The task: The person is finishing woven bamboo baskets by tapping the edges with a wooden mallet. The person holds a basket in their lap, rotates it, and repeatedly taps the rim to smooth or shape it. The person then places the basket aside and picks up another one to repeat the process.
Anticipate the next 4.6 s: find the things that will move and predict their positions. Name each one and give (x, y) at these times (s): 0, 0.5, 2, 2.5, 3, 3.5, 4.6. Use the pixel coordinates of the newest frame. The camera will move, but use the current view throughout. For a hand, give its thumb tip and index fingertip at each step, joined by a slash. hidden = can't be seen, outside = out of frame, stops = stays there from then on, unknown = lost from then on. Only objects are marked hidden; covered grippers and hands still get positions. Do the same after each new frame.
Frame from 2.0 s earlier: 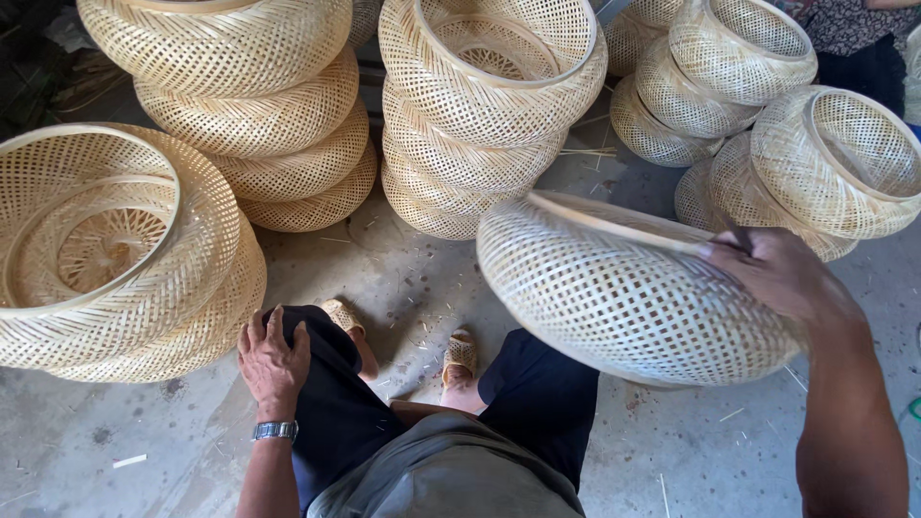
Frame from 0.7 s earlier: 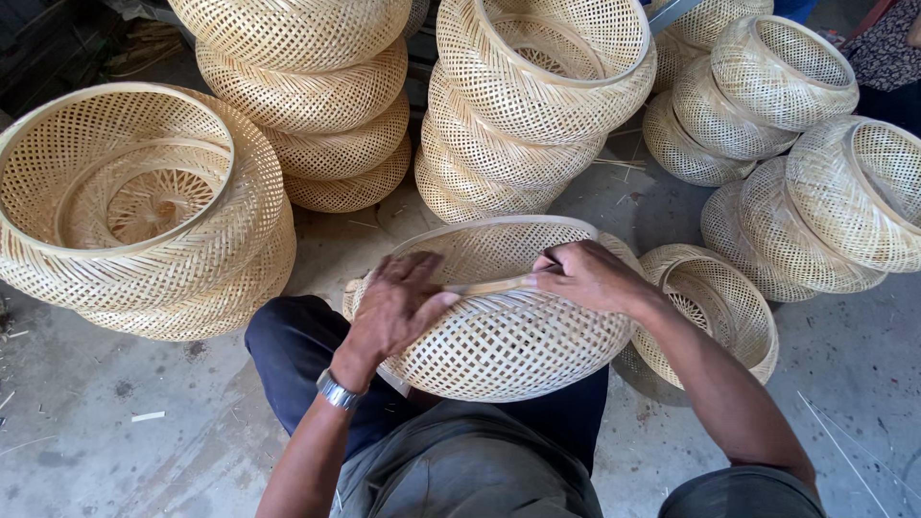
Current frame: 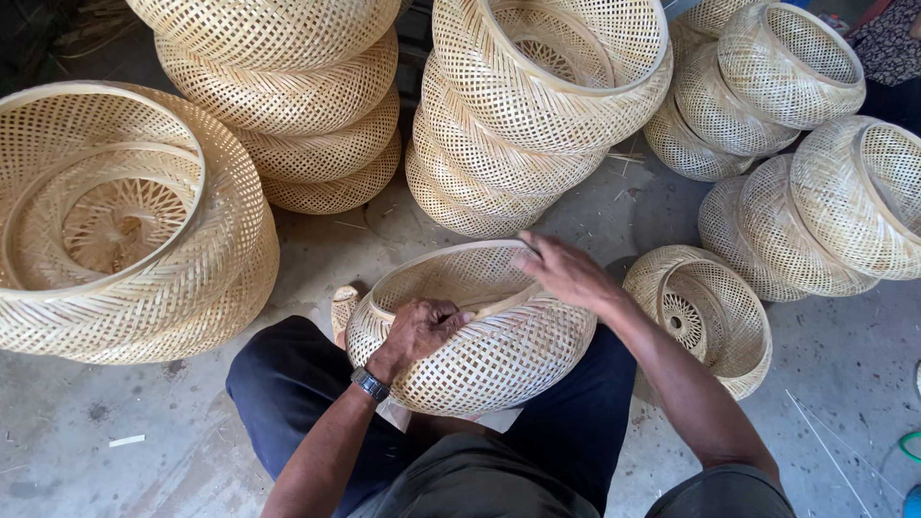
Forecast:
round woven bamboo basket with spiral base: (472, 328) (459, 310) (455, 307) (452, 304) (452, 305) (449, 304) (462, 345)
knife with wooden handle: (535, 253) (575, 128) (570, 108) (570, 108) (531, 159) (498, 202) (555, 258)
round woven bamboo basket: (553, 60) (553, 60) (555, 51) (558, 51) (562, 52) (578, 45) (578, 45)
left hand: (470, 319)/(457, 328) (474, 305)/(458, 320) (489, 302)/(473, 313) (486, 297)/(471, 312) (486, 298)/(468, 313) (485, 296)/(467, 310) (491, 343)/(471, 355)
right hand: (516, 256)/(523, 234) (563, 131)/(570, 109) (508, 104)/(498, 73) (508, 100)/(497, 75) (512, 71)/(503, 52) (495, 207)/(498, 197) (530, 266)/(546, 261)

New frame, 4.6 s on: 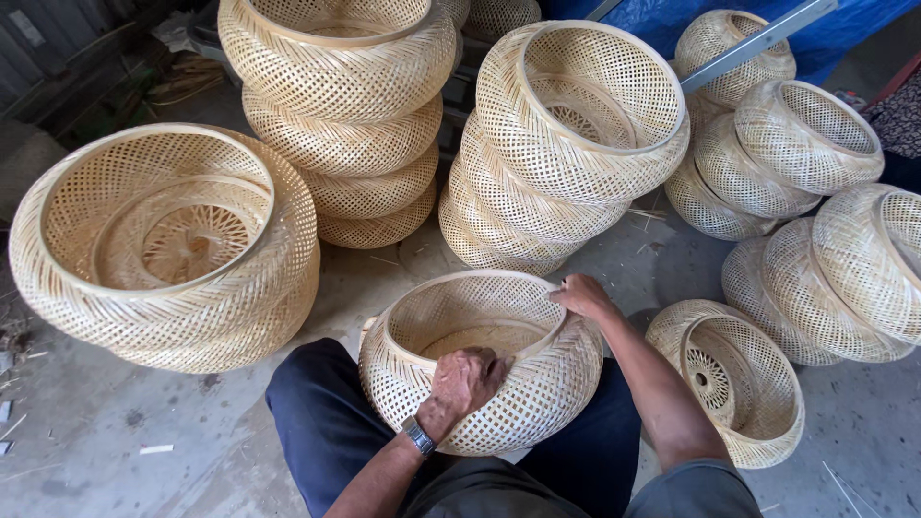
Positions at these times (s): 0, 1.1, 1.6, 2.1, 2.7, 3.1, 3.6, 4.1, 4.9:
round woven bamboo basket with spiral base: (481, 363) (502, 276) (467, 222) (410, 194) (469, 189) (506, 207) (480, 193) (410, 188) (399, 181)
knife with wooden handle: (573, 292) (669, 285) (634, 287) (613, 296) (651, 332) (660, 351) (658, 338) (617, 299) (587, 277)
left hand: (509, 358)/(489, 369) (381, 298)/(387, 322) (283, 281)/(320, 266) (272, 302)/(305, 274) (297, 272)/(321, 246) (312, 257)/(344, 239) (281, 244)/(285, 208) (194, 231)/(217, 198) (129, 201)/(204, 198)
right hand: (549, 297)/(564, 295) (657, 217)/(646, 230) (653, 223)/(621, 216) (639, 228)/(606, 251) (682, 264)/(652, 276) (693, 287)/(663, 301) (689, 264)/(669, 274) (614, 222)/(602, 204) (577, 198)/(572, 183)

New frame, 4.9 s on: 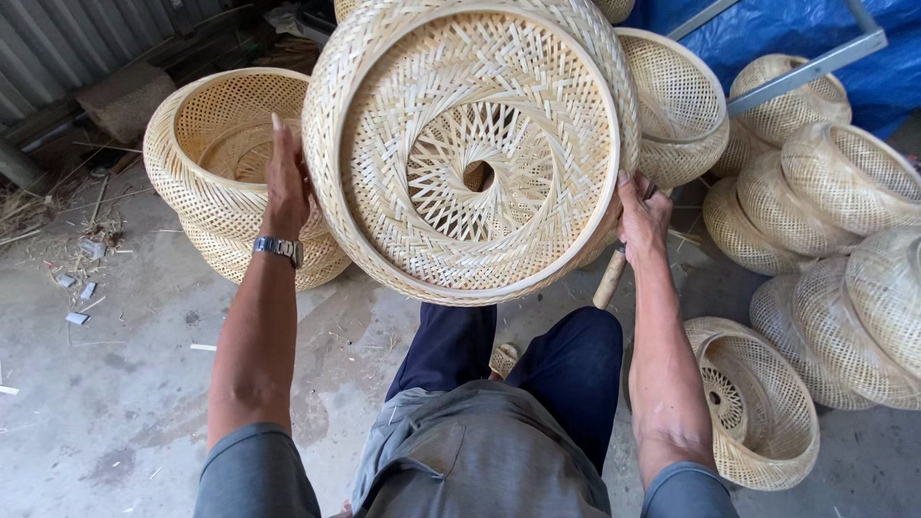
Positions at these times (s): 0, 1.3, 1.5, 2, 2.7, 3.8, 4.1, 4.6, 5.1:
round woven bamboo basket with spiral base: (472, 144) (485, 154) (489, 153) (505, 150) (518, 147) (510, 159) (506, 162) stops
knife with wooden handle: (622, 252) (578, 367) (562, 371) (666, 257) (708, 172) (690, 94) stops
left hand: (273, 125)/(317, 143) (435, 63)/outside (442, 52)/(407, 14) (466, 68)/outside (458, 79)/outside (572, 280)/(475, 200) (567, 273)/(474, 201) (562, 267)/(484, 205) (559, 263)/(488, 205)
right hand: (621, 174)/(618, 169) (590, 302)/(585, 306) (563, 333)/(553, 324) (649, 212)/(683, 197) (670, 162)/(699, 99) (615, 144)/(679, 63) (614, 146)/(671, 73) stops

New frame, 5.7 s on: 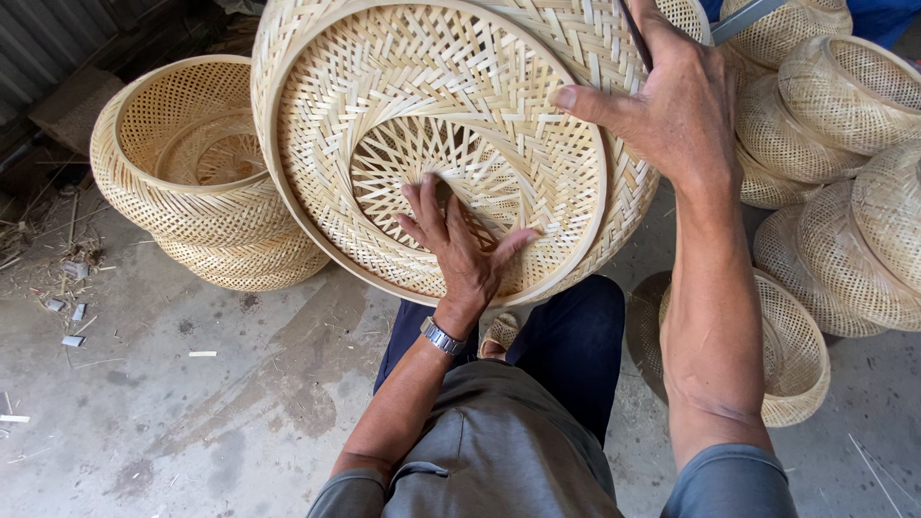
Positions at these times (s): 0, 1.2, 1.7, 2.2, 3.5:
round woven bamboo basket with spiral base: (453, 138) (478, 133) (479, 132) (476, 134) (480, 119)
knife with wooden handle: (638, 37) (681, 57) stops
left hand: (535, 237)/(453, 189) (355, 154)/(279, 112) (508, 232)/(482, 184) (503, 230)/(474, 211) (506, 205)/(480, 163)
right hand: (567, 113)/(617, 10) (630, 103)/(653, 30) (625, 103)/(649, 31) (622, 104)/(646, 39) (626, 98)/(664, 15)

